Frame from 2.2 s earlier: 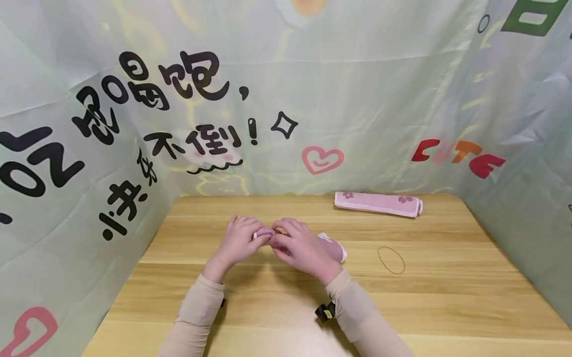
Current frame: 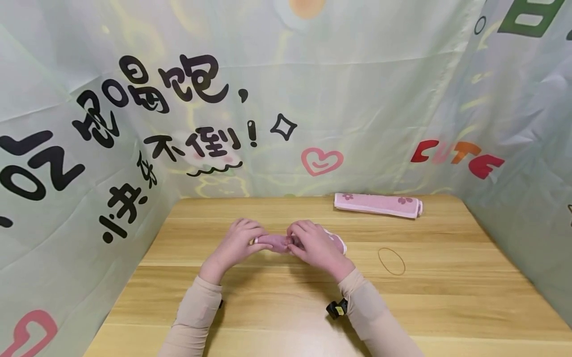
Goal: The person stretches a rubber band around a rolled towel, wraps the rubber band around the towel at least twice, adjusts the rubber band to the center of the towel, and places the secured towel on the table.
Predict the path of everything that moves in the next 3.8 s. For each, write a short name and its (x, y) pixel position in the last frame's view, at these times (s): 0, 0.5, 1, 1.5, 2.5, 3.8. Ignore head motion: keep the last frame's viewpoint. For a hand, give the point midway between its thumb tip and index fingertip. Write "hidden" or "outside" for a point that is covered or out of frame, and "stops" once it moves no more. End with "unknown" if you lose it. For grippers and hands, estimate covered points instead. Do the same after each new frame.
right hand: (292, 242) (290, 241) (293, 244) (292, 243) (286, 248) (292, 255)

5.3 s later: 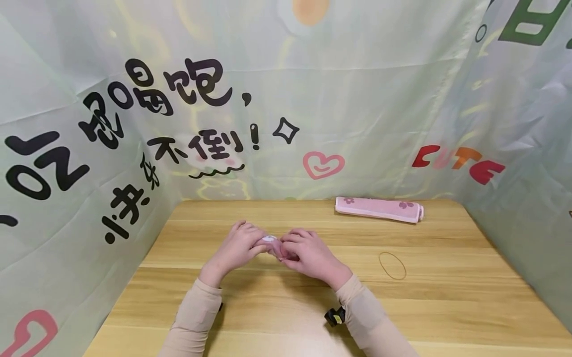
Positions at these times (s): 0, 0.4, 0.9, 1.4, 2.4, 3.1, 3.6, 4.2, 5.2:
thin brown rubber band: (281, 249) (284, 249) (290, 245) (292, 245) (284, 245) (283, 245) (286, 246) (285, 248) (286, 250)
right hand: (288, 260) (291, 259) (294, 249) (294, 246) (288, 250) (290, 245) (292, 246) (289, 246) (293, 256)

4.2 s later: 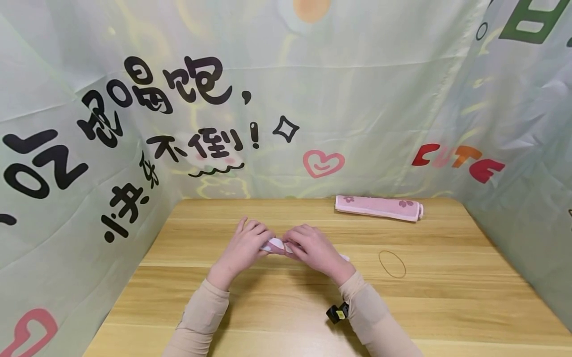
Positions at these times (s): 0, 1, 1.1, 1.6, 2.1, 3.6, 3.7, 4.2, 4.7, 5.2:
right hand: (289, 244) (293, 255) (294, 256) (297, 257) (289, 250) (300, 253) (299, 250) (294, 245) (289, 252) (293, 247)

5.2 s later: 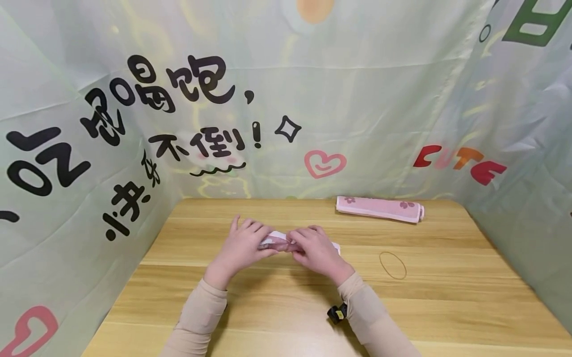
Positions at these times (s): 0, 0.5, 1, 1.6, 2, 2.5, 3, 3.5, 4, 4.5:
right hand: (295, 247) (292, 249) (289, 250) (288, 257) (291, 256) (293, 245) (297, 240) (289, 249) (286, 254) (290, 254)

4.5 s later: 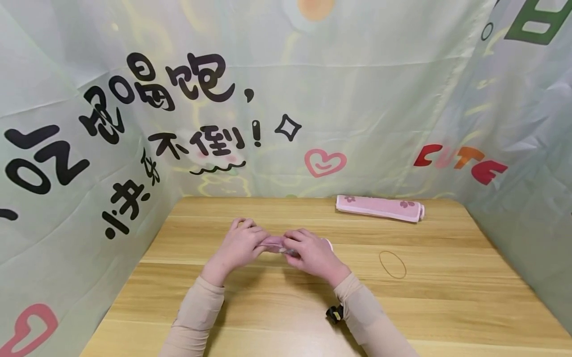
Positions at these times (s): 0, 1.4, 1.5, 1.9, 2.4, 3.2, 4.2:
thin brown rubber band: hidden (289, 237) (288, 238) (283, 243) (281, 245) (283, 244) (286, 244)
right hand: (289, 254) (296, 241) (294, 241) (289, 250) (288, 255) (289, 256) (294, 247)

